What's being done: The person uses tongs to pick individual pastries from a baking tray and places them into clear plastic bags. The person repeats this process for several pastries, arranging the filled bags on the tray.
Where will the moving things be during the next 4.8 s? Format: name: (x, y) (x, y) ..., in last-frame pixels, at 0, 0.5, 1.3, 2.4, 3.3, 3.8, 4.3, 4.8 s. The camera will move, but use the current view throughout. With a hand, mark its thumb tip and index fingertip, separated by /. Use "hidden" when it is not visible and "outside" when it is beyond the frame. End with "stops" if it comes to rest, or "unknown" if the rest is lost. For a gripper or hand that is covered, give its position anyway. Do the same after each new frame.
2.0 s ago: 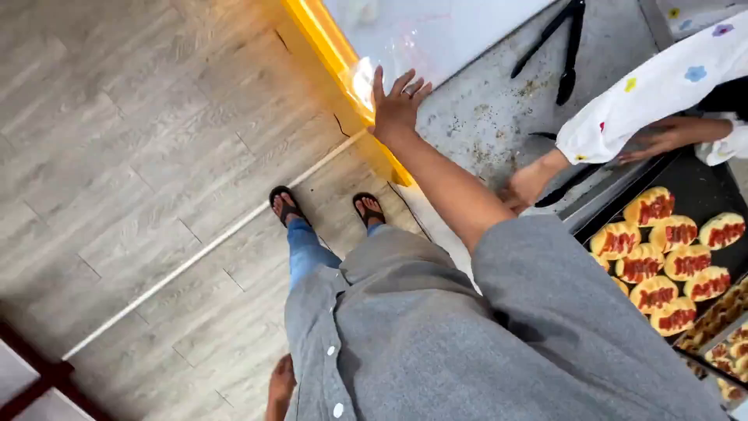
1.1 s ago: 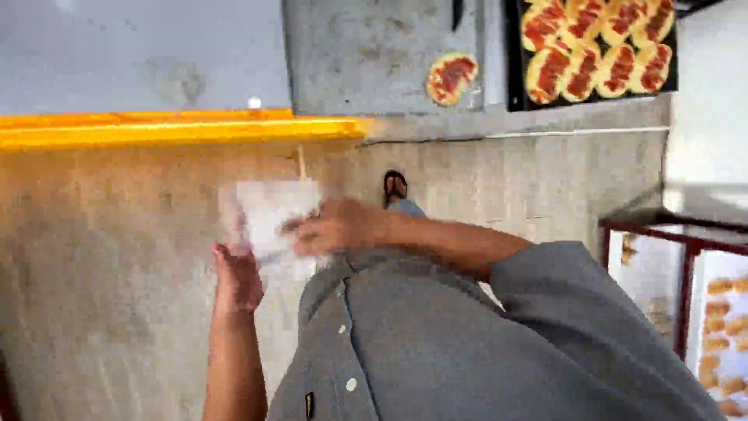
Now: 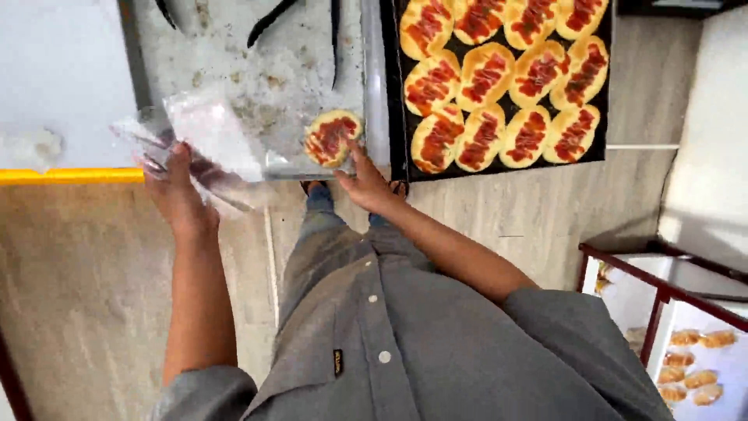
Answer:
stack of clear plastic bags: (201, 147) (148, 133) (296, 125) (351, 123) stops
pastry in clear wrapper: (332, 138) (279, 138) (196, 137) stops
black tongs: (302, 23) (302, 23) (332, 1) (701, 349) outside outside outside outside
clear plastic bag: hidden hidden hidden (582, 133) (736, 177) outside outside (687, 174)
left hand: (181, 144)/(162, 137) (84, 115)/(74, 113) (273, 93)/(263, 89) (600, 111)/(582, 119) outside outside (745, 123)/outside (665, 177)/(654, 168)
right hand: (332, 172)/(345, 139) (233, 176)/(214, 125) outside (747, 379)/(670, 308) outside outside outside (702, 182)/(711, 150)

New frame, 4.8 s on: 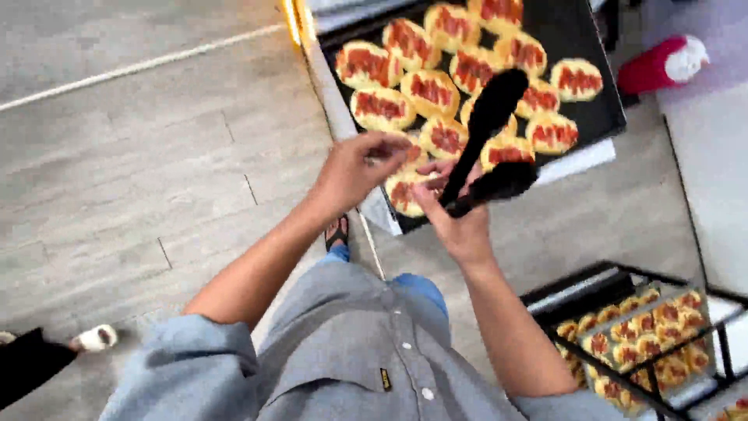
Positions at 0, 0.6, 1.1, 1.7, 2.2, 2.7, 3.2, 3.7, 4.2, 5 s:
black tongs: (485, 152) (440, 136) (439, 162) (343, 290) (361, 268) (426, 266) (533, 234) (526, 218) (445, 185) (405, 204)
clear plastic bag: (415, 173) (421, 192) (429, 223) (349, 350) (329, 346) (413, 311) (497, 278) (494, 265) (382, 195) (349, 196)
left hand: (405, 158)/(410, 141) (412, 196)/(417, 181) (431, 234)/(422, 215) (353, 374)/(343, 358) (320, 367)/(321, 350) (410, 327)/(411, 314) (493, 304)/(498, 287) (474, 287)/(482, 267) (361, 230)/(370, 203) (383, 211)/(415, 186)
right hand: (413, 186)/(441, 175) (424, 181)/(435, 178) (427, 218)/(432, 207) (350, 338)/(339, 318) (341, 324)/(340, 299) (417, 314)/(408, 290) (511, 275)/(515, 251) (508, 262)/(509, 236) (437, 230)/(434, 213) (422, 222)/(435, 248)

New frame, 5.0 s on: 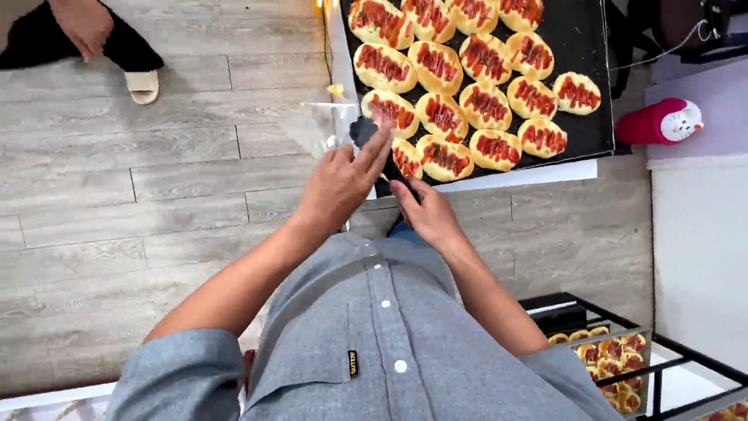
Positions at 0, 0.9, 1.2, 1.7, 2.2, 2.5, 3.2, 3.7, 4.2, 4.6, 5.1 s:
black tongs: (380, 158) (444, 138) (451, 164) (449, 178) (382, 161) (372, 133) (430, 145) (637, 133) (611, 93) (507, 105) (457, 125)
clear plastic bag: (325, 129) (507, 159) (457, 166) (449, 157) (348, 139) (329, 104) (362, 98) (378, 98) (385, 109) (421, 65) (385, 80)
oval pastry with red topping: (576, 92) (576, 92) (576, 92) (576, 92) (576, 92) (576, 92) (576, 92) (576, 92) (587, 72) (462, 93) (424, 98)
left hand: (356, 155)/(392, 134) (502, 169)/(515, 145) (425, 140)/(424, 133) (426, 131)/(420, 123) (347, 142)/(342, 117) (320, 98)/(325, 77) (364, 91)/(362, 78) (366, 77)/(354, 68) (378, 90)/(362, 83) (417, 38)/(411, 30) (381, 65)/(375, 48)
right hand: (392, 179)/(399, 210) (474, 155)/(464, 158) (475, 171)/(457, 169) (476, 186)/(459, 176) (408, 171)/(386, 155) (396, 150)/(385, 138) (453, 165)/(436, 154) (657, 126)/(626, 150) (617, 104)/(605, 109) (527, 128)/(518, 118) (464, 148)/(459, 141)

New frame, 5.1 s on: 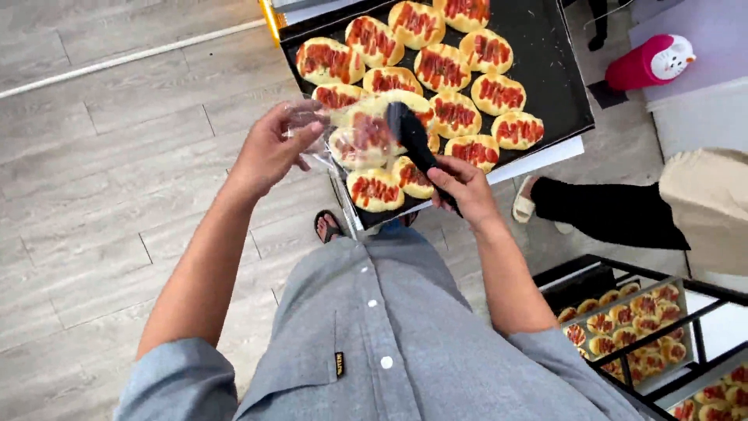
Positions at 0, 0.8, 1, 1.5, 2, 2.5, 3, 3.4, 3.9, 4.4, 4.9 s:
black tongs: (418, 150) (425, 160) (451, 157) (496, 156) (476, 158) (428, 188) (392, 188) (377, 180) (357, 169) (355, 171) (358, 186)
clear plastic bag: (333, 134) (341, 125) (370, 124) (406, 118) (377, 123) (315, 121) (324, 137) (310, 141) (296, 136) (297, 134) (322, 163)
oval pastry with red topping: (383, 126) (383, 134) (412, 131) (450, 135) (436, 132) (398, 156) (364, 156) (348, 152) (331, 147) (332, 147) (329, 167)
left hand: (323, 125)/(316, 105) (328, 156)/(323, 94) (351, 141)/(353, 102) (389, 139)/(384, 114) (377, 151)/(362, 117) (306, 122)/(301, 104) (316, 133)/(309, 107) (298, 130)/(292, 102) (281, 118)/(269, 102) (290, 141)/(262, 84) (336, 137)/(334, 135)
right hand: (431, 171)/(425, 163) (438, 182)/(427, 168) (466, 178)/(457, 164) (512, 173)/(496, 166) (487, 173)/(479, 169) (436, 207)/(427, 198) (398, 210)/(395, 199) (386, 205)/(386, 190) (371, 194)/(371, 184) (365, 198)/(366, 181) (368, 210)/(371, 188)

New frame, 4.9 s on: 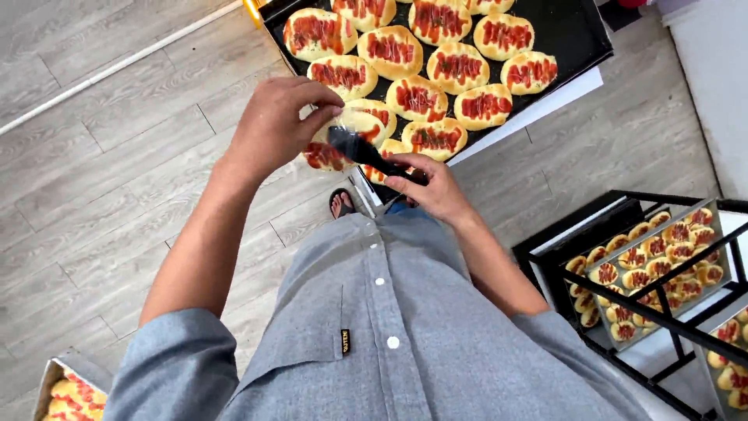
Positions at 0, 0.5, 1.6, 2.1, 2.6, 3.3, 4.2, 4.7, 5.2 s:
black tongs: (372, 158) (371, 164) (377, 127) (366, 140) (432, 45) outside outside (582, 116) (545, 106)
clear plastic bag: (333, 140) (329, 150) (350, 107) (335, 126) (356, 142) outside outside stops
oval pastry with red topping: (339, 143) (336, 150) (347, 101) (334, 127) (352, 133) outside outside stops
left hand: (342, 110)/(340, 108) (335, 126)/(338, 116) (396, 174)/(393, 178) (298, 109)/(319, 109) (313, 131)/(344, 125) (331, 203)/(336, 191) outside unknown
right hand: (387, 181)/(385, 158) (387, 186)/(388, 161) (389, 152)/(388, 148) (389, 155)/(390, 157) (384, 110)/(406, 97) outside (561, 34)/(563, 2) (534, 148)/(545, 119) (511, 143)/(526, 113)

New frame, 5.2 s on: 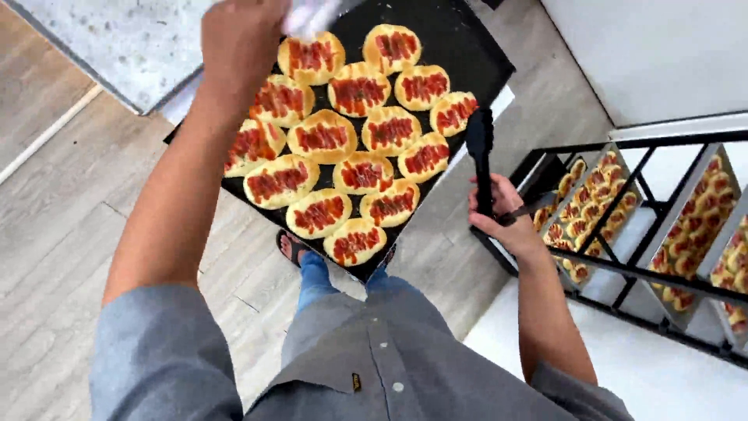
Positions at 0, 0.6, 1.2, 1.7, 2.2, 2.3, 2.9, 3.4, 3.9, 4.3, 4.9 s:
stack of clear plastic bags: hidden (449, 29) (462, 58) (468, 53) stops
black tongs: (489, 173) (559, 145) (624, 74) (611, 27) outside outside (560, 67) (525, 198) (520, 229) (519, 236) (520, 169)
clear plastic bag: hidden hidden hidden hidden outside (558, 5) (553, 120) (544, 253) (548, 277) (532, 284) (556, 225)
right hand: (470, 214)/(473, 181) (535, 176)/(532, 150) (603, 107)/(595, 86) (574, 59)/(584, 50) (565, 8)/outside (569, 20)/(578, 3) (567, 123)/(554, 101) (525, 239)/(520, 218) (520, 262)/(523, 247) (517, 270)/(519, 252) (520, 208)/(516, 190)

